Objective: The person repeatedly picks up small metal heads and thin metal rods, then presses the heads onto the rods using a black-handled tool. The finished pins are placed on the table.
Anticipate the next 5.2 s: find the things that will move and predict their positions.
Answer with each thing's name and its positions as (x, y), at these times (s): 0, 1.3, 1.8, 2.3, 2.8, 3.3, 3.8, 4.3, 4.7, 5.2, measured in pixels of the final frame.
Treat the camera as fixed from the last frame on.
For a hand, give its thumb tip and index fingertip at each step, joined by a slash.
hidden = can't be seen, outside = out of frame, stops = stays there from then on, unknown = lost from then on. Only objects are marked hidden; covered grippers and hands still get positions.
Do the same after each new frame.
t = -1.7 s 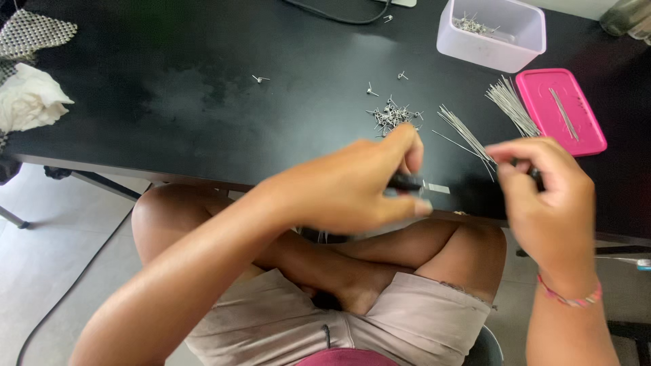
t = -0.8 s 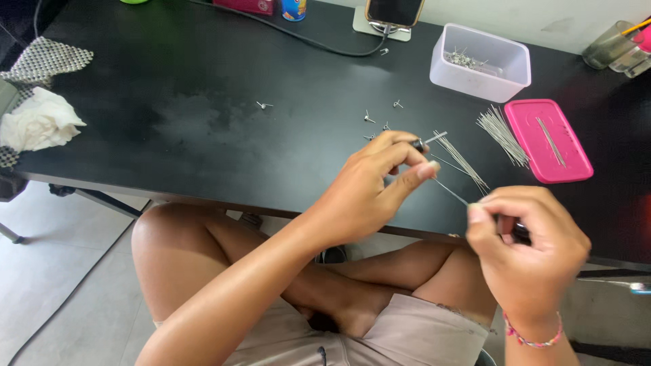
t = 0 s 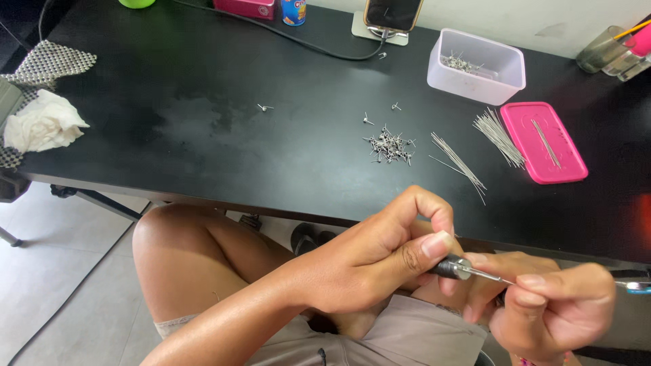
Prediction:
black-handled tool with metal rod tip: (451, 267) (442, 239) (447, 234) (424, 222) (432, 223) (435, 229) (438, 235) (433, 233) (429, 231) (425, 229)
black cylindrical tool cap: (503, 298) (516, 248) (491, 240) (483, 253) (482, 248) (480, 255) (477, 262) (478, 257) (485, 255) (475, 254)
thin metal rod: (498, 279) (477, 212) (462, 198) (467, 293) (491, 218) (486, 236) (481, 254) hidden hidden hidden
left hand: (437, 239)/(442, 245) (463, 256)/(467, 238) (459, 246)/(467, 233) (459, 223)/(442, 251) (437, 230)/(443, 236) (434, 220)/(432, 244) (429, 220)/(431, 249) (442, 232)/(431, 248) (430, 226)/(430, 245) (413, 232)/(419, 244)
right hand: (518, 283)/(467, 264) (521, 251)/(530, 223) (471, 258)/(509, 222) (470, 203)/(486, 269) (477, 256)/(489, 232) (501, 219)/(473, 199) (496, 244)/(451, 218) (500, 233)/(499, 200) (474, 250)/(468, 218) (459, 259)/(474, 232)

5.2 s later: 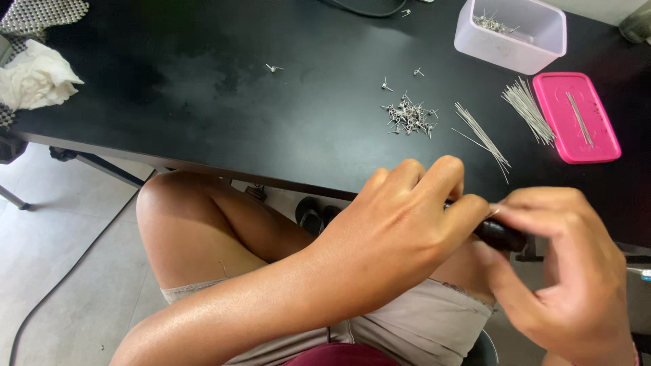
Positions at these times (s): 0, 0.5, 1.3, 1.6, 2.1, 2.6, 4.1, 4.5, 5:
black-handled tool with metal rod tip: (448, 206) (458, 215) (469, 221) (454, 207) (423, 179) (439, 195) (443, 107) (482, 186) (490, 245)
black cylindrical tool cap: (500, 235) (498, 250) (497, 231) (496, 241) (521, 239) (559, 185) (559, 212) hidden hidden
thin metal rod: hidden hidden hidden hidden hidden hidden (478, 166) (523, 191) (533, 262)
left hand: (433, 209)/(441, 222) (458, 203)/(462, 223) (437, 207)/(447, 215) (462, 198)/(455, 217) (519, 215)/(526, 204) (447, 206)/(446, 172) (455, 139)/(446, 146) (462, 186)/(458, 172) (476, 214)/(476, 218)
right hand: (481, 239)/(501, 211) (522, 208)/(485, 186) (475, 244)/(495, 222) (522, 201)/(487, 178) (537, 193)/(463, 179) (556, 196)/(575, 172) (512, 180)/(511, 197) (564, 214)/(560, 216) (564, 280)/(554, 271)

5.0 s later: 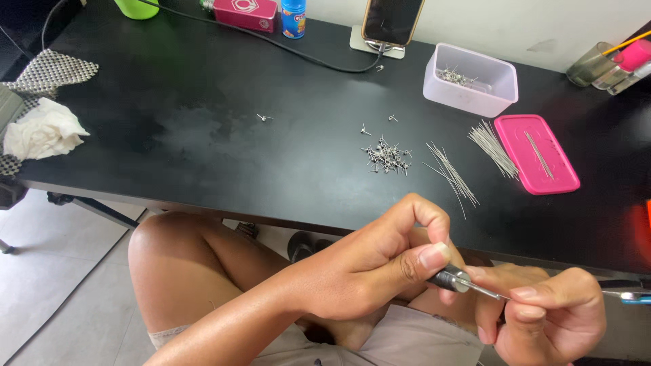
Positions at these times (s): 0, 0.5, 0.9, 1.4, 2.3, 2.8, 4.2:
black-handled tool with metal rod tip: (450, 279) (458, 278) (439, 244) (440, 253) (409, 231) (426, 240) hidden
black cylindrical tool cap: hidden hidden (500, 244) (504, 262) (478, 265) (478, 268) (471, 277)
thin metal rod: (490, 292) (459, 293) (467, 213) (465, 222) (459, 301) (480, 231) hidden
left hand: (435, 252)/(438, 254) (450, 282)/(480, 283) (449, 258)/(465, 239) (452, 265)/(457, 249) (439, 234)/(436, 255) (419, 251)/(430, 261) (483, 293)/(426, 268)
right hand: (523, 308)/(512, 299) (516, 315)/(508, 300) (513, 255)/(504, 230) (505, 258)/(499, 255) (509, 260)/(456, 233) (463, 275)/(476, 264) (489, 245)/(495, 211)

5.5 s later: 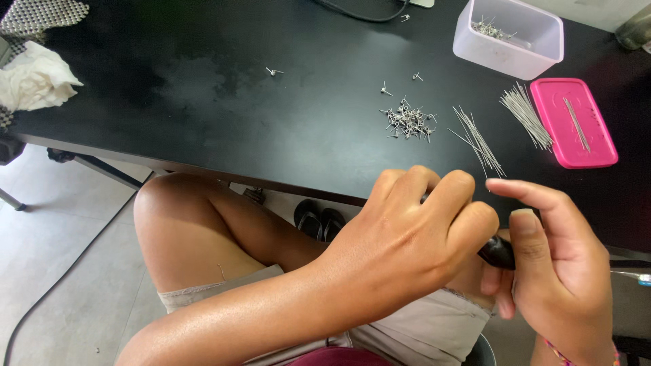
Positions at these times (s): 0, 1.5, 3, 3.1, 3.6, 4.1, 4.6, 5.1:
black-handled tool with metal rod tip: (424, 198) (452, 219) (412, 114) (431, 110) (478, 197) (486, 263) (493, 259) (462, 218)
black cylindrical tool cap: (498, 252) (484, 248) hidden (519, 193) (535, 248) (558, 300) (530, 301) (542, 230)
thin metal rod: hidden hidden (482, 124) (485, 132) (508, 193) (521, 267) (494, 275) (498, 183)
left hand: (485, 224)/(453, 232) (462, 208)/(455, 227) (429, 135)/(417, 111) (457, 147)/(458, 111) (464, 194)/(469, 185) (476, 237)/(472, 237) (486, 266)/(515, 260) (473, 237)/(486, 214)
right hand: (519, 209)/(491, 183) (494, 237)/(479, 203) (502, 140)/(505, 150) (482, 168)/(481, 184) (566, 204)/(555, 226) (559, 258)/(568, 282) (547, 290)/(547, 298) (565, 241)/(557, 206)

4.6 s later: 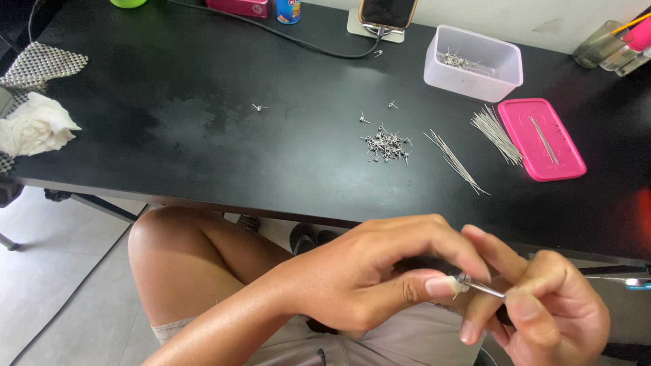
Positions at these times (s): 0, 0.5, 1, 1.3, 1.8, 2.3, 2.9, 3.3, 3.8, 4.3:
black-handled tool with metal rod tip: (456, 277) (431, 239) (434, 248) (443, 246) (406, 218) (421, 228) (432, 241) (430, 240) (426, 239) (422, 239)
black cylindrical tool cap: (506, 314) (511, 246) (506, 255) (485, 249) (471, 255) (471, 253) (475, 271) (473, 269) (465, 261) (459, 267)
thin metal rod: (458, 291) (459, 207) (455, 213) (452, 200) (451, 295) (474, 217) (471, 245) (469, 264) hidden hidden
left hand: (448, 283)/(476, 276) (441, 256)/(452, 235) (450, 261)/(456, 242) (449, 259)/(459, 241) (456, 226)/(433, 242) (419, 235)/(427, 244) (427, 222)/(422, 256) (436, 233)/(432, 252) (421, 228)/(414, 257) (421, 230)/(430, 242)
right hand: (519, 302)/(520, 310) (530, 255)/(522, 222) (503, 262)/(514, 244) (470, 264)/(493, 232) (488, 224)/(481, 267) (461, 262)/(475, 239) (489, 234)/(460, 227) (493, 251)/(452, 214) (487, 240)/(488, 195) (470, 249)/(453, 211)

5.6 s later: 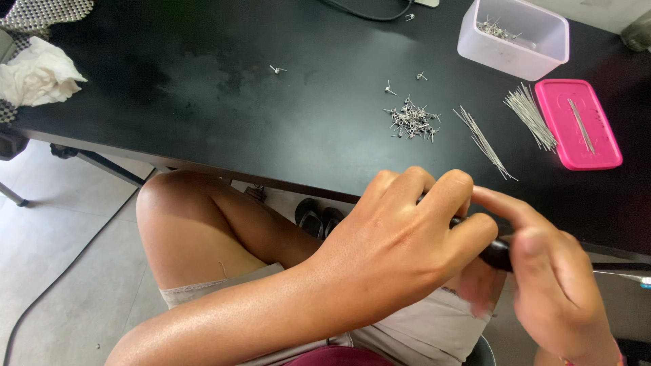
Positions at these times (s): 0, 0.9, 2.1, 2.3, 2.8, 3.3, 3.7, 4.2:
black-handled tool with metal rod tip: (456, 221) (457, 218) (420, 148) (426, 139) (445, 111) (498, 225) (492, 251) (498, 237)
black cylindrical tool cap: (497, 254) (498, 254) (521, 178) (516, 163) (549, 211) (545, 275) (544, 298) hidden
thin metal rod: hidden hidden hidden (476, 127) (478, 169) (537, 232) (542, 265) (509, 261)
left hand: (446, 210)/(444, 242) (440, 203)/(443, 240) (426, 161)/(414, 138) (422, 142)/(390, 102) (458, 142)/(454, 147) (482, 203)/(480, 206) (479, 225)/(478, 228) (501, 248)/(531, 249)
right hand: (527, 234)/(474, 194) (528, 248)/(479, 209) (485, 161)/(501, 140) (497, 145)/(501, 154) (507, 180)/(504, 197) (580, 241)/(564, 253) (564, 272)/(553, 280) (551, 281)/(545, 272)

